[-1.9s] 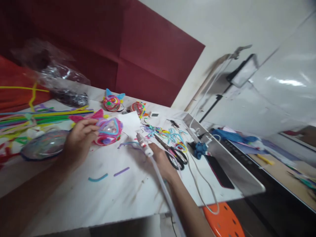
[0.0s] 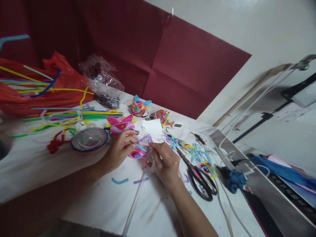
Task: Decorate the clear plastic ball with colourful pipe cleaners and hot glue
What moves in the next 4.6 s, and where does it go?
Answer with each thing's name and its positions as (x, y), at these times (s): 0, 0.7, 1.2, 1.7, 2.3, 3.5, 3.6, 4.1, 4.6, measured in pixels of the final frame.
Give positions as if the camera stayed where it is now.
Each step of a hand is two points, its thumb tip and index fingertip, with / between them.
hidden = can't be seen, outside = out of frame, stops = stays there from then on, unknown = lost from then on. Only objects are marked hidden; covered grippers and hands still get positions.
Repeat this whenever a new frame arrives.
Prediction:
long pale lilac pipe cleaner: (165, 146) (191, 166) (190, 168) (191, 167) (189, 165) (178, 167) (180, 169) (185, 170) (188, 171)
right hand: (153, 149)/(147, 146) (150, 153)/(145, 150) (148, 153)/(145, 150) (146, 154)/(143, 151) (143, 157)/(140, 155) (146, 159)/(142, 157) (147, 159)/(143, 158) (147, 159)/(143, 156) (145, 159)/(142, 159)

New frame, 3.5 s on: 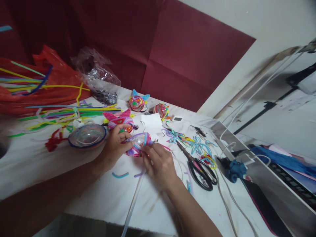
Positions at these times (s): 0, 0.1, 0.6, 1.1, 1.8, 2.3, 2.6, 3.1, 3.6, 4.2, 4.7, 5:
clear plastic ball with pink, purple and blue trim: (139, 144) (139, 144) (138, 145) (137, 146) (136, 146) (136, 147) (136, 149) (133, 150) stops
long pale lilac pipe cleaner: (177, 160) (179, 161) (184, 162) (187, 163) (183, 162) (183, 164) (185, 162) (186, 156) (185, 152) (179, 146) (177, 136) (178, 136)
left hand: (137, 142)/(130, 128) (137, 141)/(130, 127) (136, 142)/(131, 127) (135, 143)/(131, 127) (135, 149)/(134, 127) (135, 150)/(134, 125) (134, 151)/(136, 126) (133, 151)/(135, 125) (133, 151)/(134, 124) (132, 149)/(134, 124) stops
right hand: (144, 153)/(140, 151) (146, 153)/(141, 152) (146, 153)/(142, 150) (143, 153)/(141, 154) (142, 156)/(139, 156) (147, 153)/(142, 157) (146, 152)/(141, 157) (143, 150)/(140, 154) (143, 148)/(138, 151) (141, 147)/(136, 150) (141, 143)/(139, 148) (143, 144)/(139, 149)

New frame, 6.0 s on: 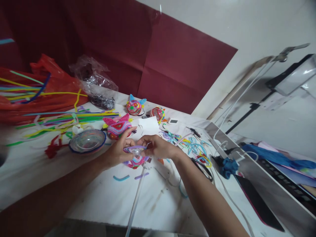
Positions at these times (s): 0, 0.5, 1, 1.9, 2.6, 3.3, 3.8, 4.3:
clear plastic ball with pink, purple and blue trim: (136, 156) (137, 155) (138, 155) (139, 154) (147, 147) (139, 150) stops
left hand: (136, 155)/(137, 129) (135, 152)/(134, 128) (134, 152)/(136, 129) (136, 149)/(140, 129) (143, 138)/(146, 126) (139, 139)/(139, 126) (137, 140)/(137, 132) (137, 140)/(136, 139)
right hand: (141, 155)/(139, 149) (143, 155)/(141, 146) (144, 156)/(142, 144) (145, 158)/(150, 142) (152, 149)/(158, 137) (146, 150)/(151, 138) stops

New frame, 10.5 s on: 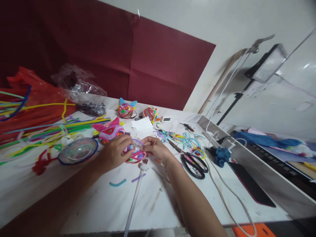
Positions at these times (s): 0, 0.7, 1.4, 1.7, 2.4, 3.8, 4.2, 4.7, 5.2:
left hand: (132, 147)/(134, 147) (133, 147)/(134, 147) (132, 145)/(134, 145) (134, 143)/(134, 143) (134, 143)/(135, 142) (133, 145)/(134, 144) (132, 146)/(134, 144) (132, 146)/(136, 140) (132, 146)/(136, 138)
right hand: (139, 152)/(142, 145) (139, 152)/(143, 146) (140, 148)/(146, 140) stops

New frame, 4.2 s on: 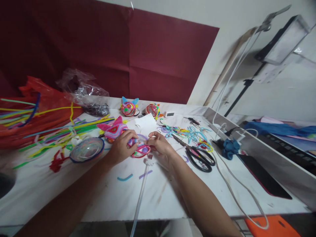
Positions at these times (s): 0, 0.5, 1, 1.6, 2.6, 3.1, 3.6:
left hand: (136, 142)/(138, 141) (136, 142)/(139, 136) (136, 142)/(139, 135) (136, 143)/(138, 131) (136, 144)/(137, 130) (136, 143)/(136, 129) (136, 143)/(139, 131)

